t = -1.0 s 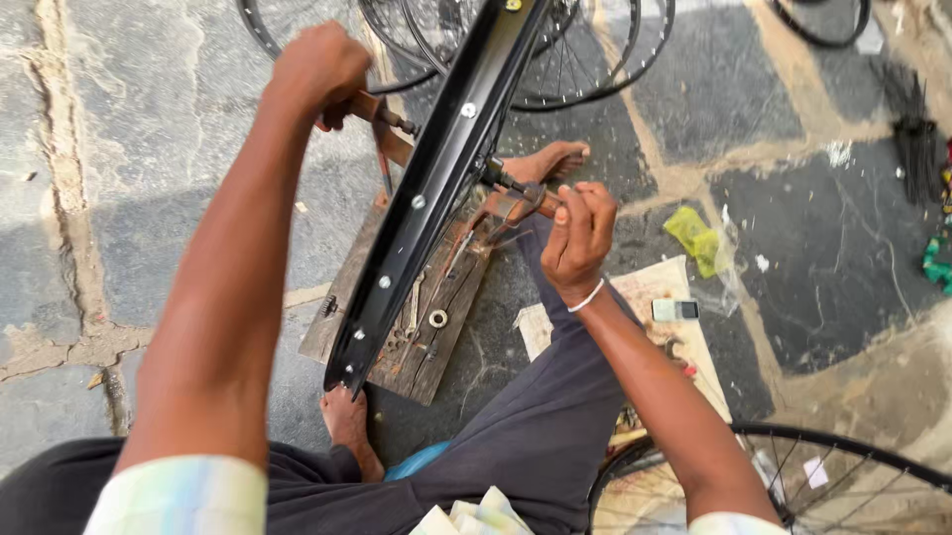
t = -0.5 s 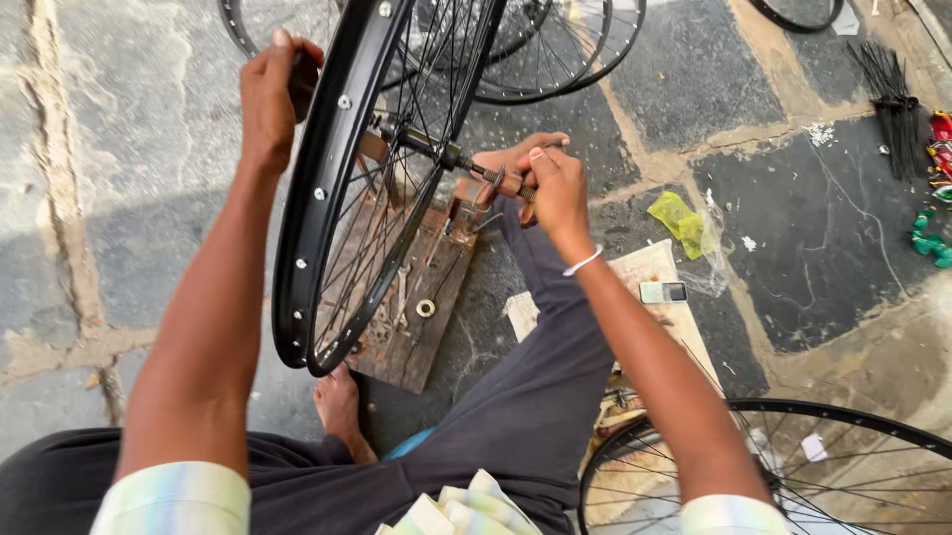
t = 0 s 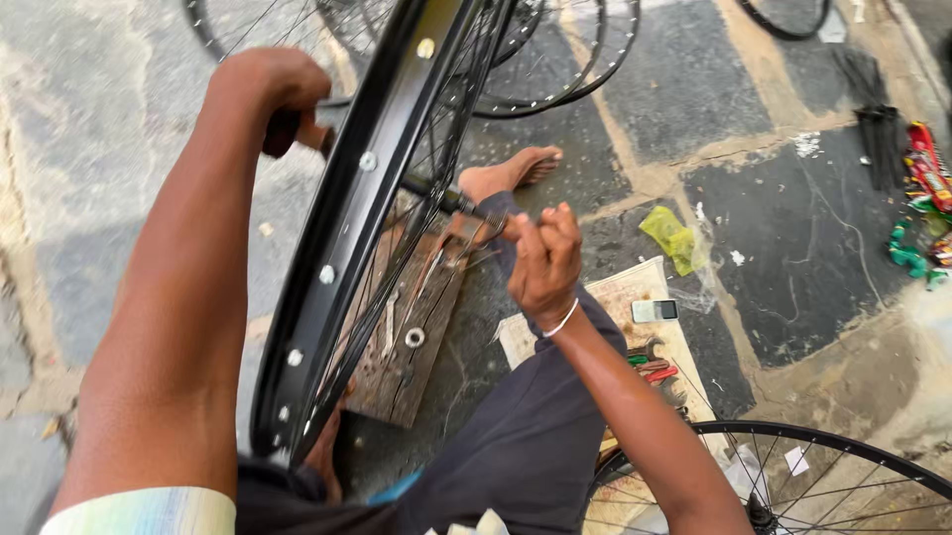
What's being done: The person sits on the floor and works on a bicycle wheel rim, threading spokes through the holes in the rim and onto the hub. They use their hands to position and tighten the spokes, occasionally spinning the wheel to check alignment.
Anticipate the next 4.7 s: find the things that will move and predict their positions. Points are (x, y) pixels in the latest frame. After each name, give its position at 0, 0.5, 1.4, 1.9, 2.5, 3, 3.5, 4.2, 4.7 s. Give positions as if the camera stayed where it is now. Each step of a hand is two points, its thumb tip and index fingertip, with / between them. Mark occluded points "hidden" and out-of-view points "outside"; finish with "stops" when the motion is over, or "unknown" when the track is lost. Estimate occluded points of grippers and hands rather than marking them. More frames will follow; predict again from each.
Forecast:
black spoked bicycle wheel: (390, 175) (390, 175) (390, 175) (414, 239) (433, 223) (439, 228) (429, 231) (455, 202) outside
rusty truing stand screw knob: (527, 233) (566, 274) (622, 304) (621, 342) (621, 342) (621, 342) (581, 246) (598, 326) (598, 326)
left hand: (324, 50)/(305, 80) (268, 48)/(283, 84) (239, 47)/(231, 102) (408, 230)/(434, 61) (447, 252)/(434, 190) (444, 275)/(439, 225) (420, 268)/(406, 235) (464, 451)/(442, 255) (355, 318)/(323, 268)
right hand: (521, 236)/(521, 214) (508, 239)/(512, 221) (521, 255)/(559, 205) (490, 292)/(535, 252) (478, 314)/(519, 275) (453, 339)/(494, 294) (496, 248)/(559, 217) (327, 409)/(344, 393) outside

